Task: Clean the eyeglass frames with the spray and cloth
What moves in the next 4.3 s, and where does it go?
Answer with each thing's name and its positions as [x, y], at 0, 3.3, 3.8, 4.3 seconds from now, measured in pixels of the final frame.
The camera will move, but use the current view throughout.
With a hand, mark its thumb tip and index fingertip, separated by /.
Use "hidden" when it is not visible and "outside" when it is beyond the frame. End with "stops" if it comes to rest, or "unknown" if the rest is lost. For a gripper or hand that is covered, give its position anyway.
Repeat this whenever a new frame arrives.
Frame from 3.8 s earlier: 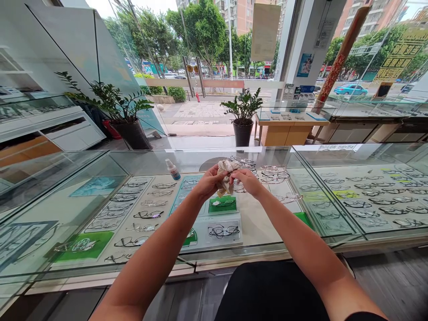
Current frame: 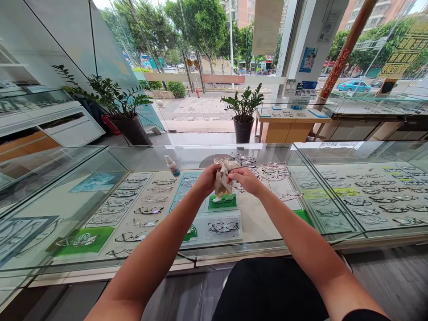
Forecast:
beige cleaning cloth: [223, 177] [223, 175] [227, 183] [226, 185]
thin metal-rimmed eyeglasses: [235, 163] [241, 154] [236, 156] [235, 158]
left hand: [223, 166]/[224, 168] [223, 159]/[224, 166] [231, 171]/[232, 171] [233, 171]/[234, 171]
right hand: [228, 176]/[228, 184] [243, 157]/[237, 167] [234, 161]/[228, 169] [231, 165]/[226, 171]

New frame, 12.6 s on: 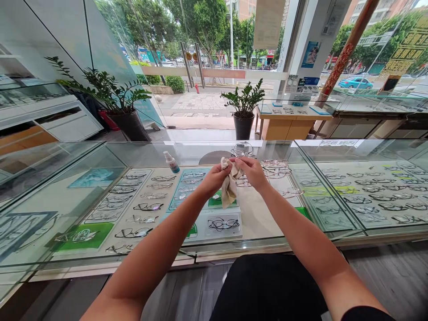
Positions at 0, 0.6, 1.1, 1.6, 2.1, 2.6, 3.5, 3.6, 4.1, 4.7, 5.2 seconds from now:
beige cleaning cloth: [229, 181] [227, 180] [225, 174] [213, 181] [199, 165] [199, 165] hidden hidden hidden hidden hidden
thin metal-rimmed eyeglasses: [239, 154] [239, 154] [243, 153] [240, 157] [236, 161] [231, 161] [223, 159] [223, 158] [228, 149] [200, 80] [228, 90]
left hand: [234, 165]/[236, 169] [232, 161]/[236, 163] [225, 157]/[226, 165] [208, 155]/[199, 154] [229, 168]/[215, 145] [234, 170]/[228, 153] [219, 160]/[212, 151] [219, 158]/[210, 151] [227, 147]/[215, 137] [192, 90]/[150, 45] [225, 102]/[191, 64]
right hand: [234, 159]/[229, 163] [232, 161]/[227, 165] [244, 154]/[237, 157] [248, 156]/[241, 161] [240, 164]/[236, 172] [239, 167]/[236, 177] [237, 159]/[227, 162] [233, 164]/[232, 155] [234, 159]/[240, 151] [235, 112]/[251, 77] [244, 110]/[258, 73]

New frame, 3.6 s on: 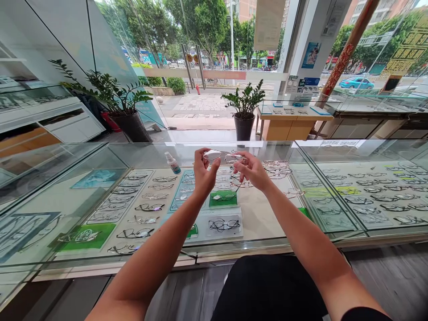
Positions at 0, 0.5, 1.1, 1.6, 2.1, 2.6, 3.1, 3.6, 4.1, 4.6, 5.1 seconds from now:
thin metal-rimmed eyeglasses: [223, 159] [229, 150] [201, 83] [228, 92] [228, 90] [232, 86] [226, 82] [227, 81] [227, 79] [227, 80] [218, 77]
left hand: [219, 159]/[211, 151] [228, 148]/[215, 138] [192, 93]/[151, 49] [225, 103]/[191, 66] [226, 106]/[177, 59] [221, 97]/[184, 73] [216, 95]/[182, 75] [217, 98]/[179, 71] [212, 99]/[174, 67] [217, 99]/[177, 66] [216, 100]/[157, 51]
right hand: [233, 164]/[232, 156] [235, 159]/[240, 152] [235, 114]/[251, 79] [243, 111]/[257, 75] [251, 113]/[269, 75] [252, 104]/[269, 74] [256, 105]/[267, 72] [258, 103]/[270, 68] [257, 105]/[269, 65] [257, 104]/[269, 63] [252, 106]/[262, 64]

